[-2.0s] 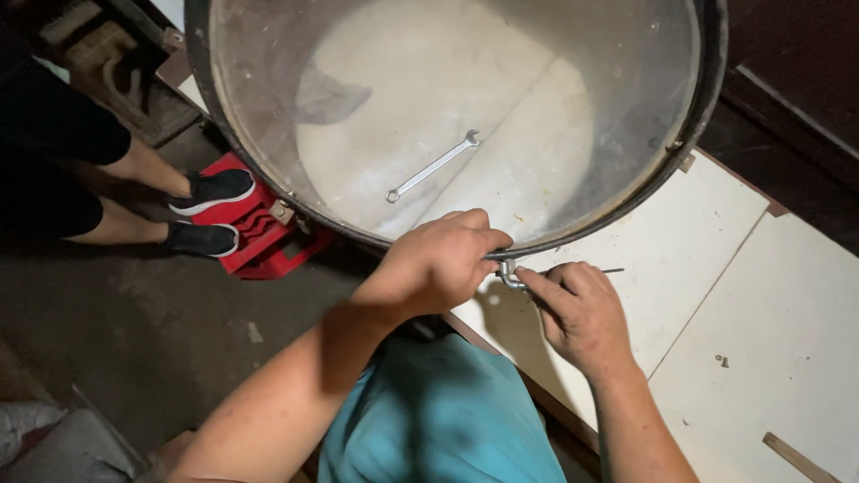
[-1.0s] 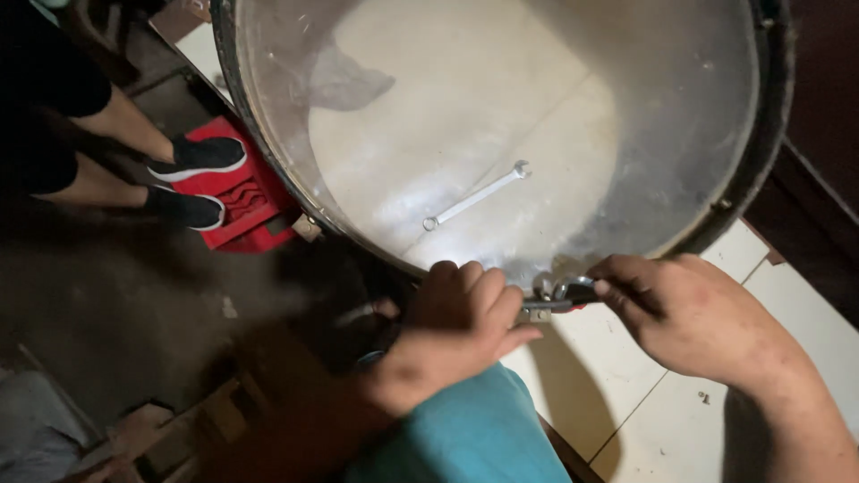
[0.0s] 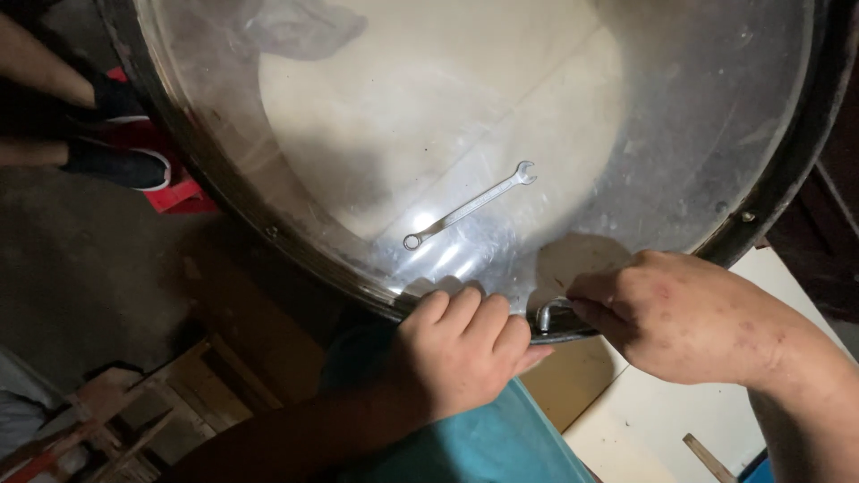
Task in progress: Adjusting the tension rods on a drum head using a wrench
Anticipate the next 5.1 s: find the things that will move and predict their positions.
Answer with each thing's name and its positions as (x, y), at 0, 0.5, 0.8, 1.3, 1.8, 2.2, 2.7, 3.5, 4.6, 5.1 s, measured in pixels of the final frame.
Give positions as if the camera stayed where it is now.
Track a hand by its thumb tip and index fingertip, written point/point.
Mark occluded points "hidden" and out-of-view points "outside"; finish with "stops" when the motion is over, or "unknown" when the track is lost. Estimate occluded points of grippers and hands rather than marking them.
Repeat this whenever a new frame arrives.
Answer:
L-shaped socket wrench: (561, 303) (561, 298) (570, 307) (572, 306) (566, 304) (557, 305) (558, 304) (610, 269) (565, 258) (560, 261)
left hand: (559, 355)/(499, 349) (539, 350)/(536, 322) (539, 351)/(537, 314) (537, 345)/(541, 310) (538, 339)/(531, 320) (535, 339)/(525, 320) (515, 305)/(522, 313) (522, 309)/(526, 303) (512, 324)/(505, 341) (510, 319)/(503, 342)
right hand: (573, 311)/(601, 332) (568, 312)/(602, 332) (576, 318)/(618, 340) (591, 322)/(562, 310) (609, 333)/(569, 308) (605, 330)/(593, 330) (591, 322)/(559, 318) (635, 282)/(614, 275) (559, 279)/(565, 266) (552, 288)/(550, 238)

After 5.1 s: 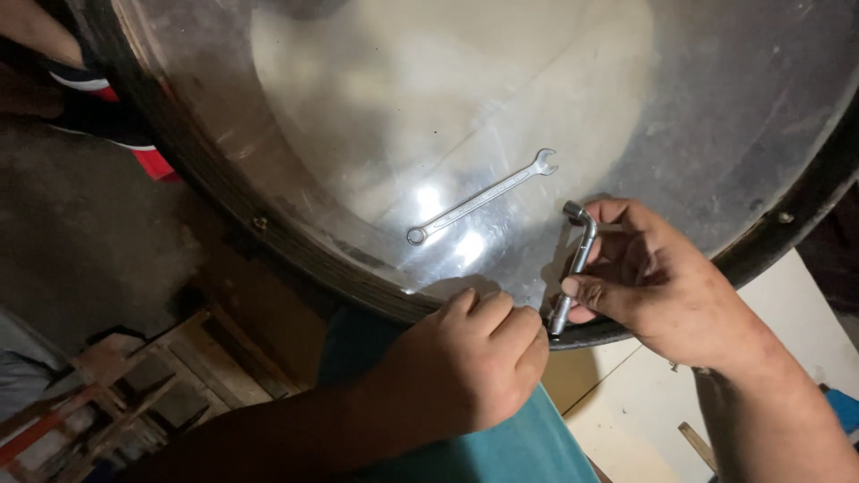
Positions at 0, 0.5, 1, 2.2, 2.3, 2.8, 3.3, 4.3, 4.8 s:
L-shaped socket wrench: (578, 262) (576, 263) (564, 264) (610, 321) (607, 312) (594, 316) (589, 315) (591, 307) (616, 219)
left hand: (523, 329)/(514, 351) (529, 328)/(514, 353) (534, 334)/(517, 353) (532, 335)/(526, 349) (528, 332)/(516, 358) (538, 326)/(546, 312) (531, 323)/(537, 325) (521, 340)/(538, 329) (474, 256)/(466, 233)
right hand: (568, 290)/(569, 235) (551, 290)/(573, 302) (541, 294)/(579, 313) (637, 332)/(599, 301) (639, 327)/(608, 300) (627, 336)/(588, 321) (633, 345)/(614, 340) (613, 320)/(594, 329) (619, 246)/(624, 222)

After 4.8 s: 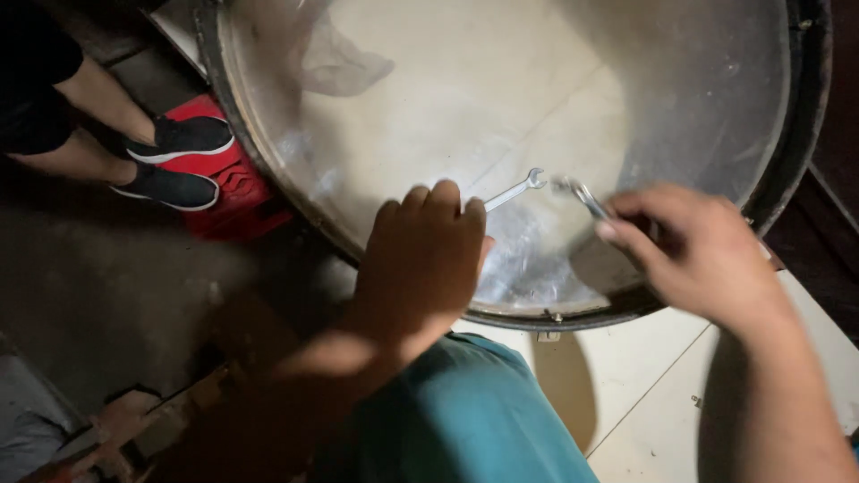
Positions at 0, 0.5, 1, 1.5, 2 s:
L-shaped socket wrench: (595, 208) (499, 110) (510, 129) stops
silver combination wrench: (494, 203) (484, 183) (572, 258) (589, 322) (590, 317)
left hand: (483, 246)/(476, 226) (449, 205)/(447, 226) (537, 312)/(526, 299) (526, 342)/(523, 329) (536, 329)/(538, 329)
right hand: (600, 230)/(604, 215) (506, 132)/(512, 109) (607, 288)/(595, 247) (635, 338)/(610, 319) (636, 332)/(647, 343)

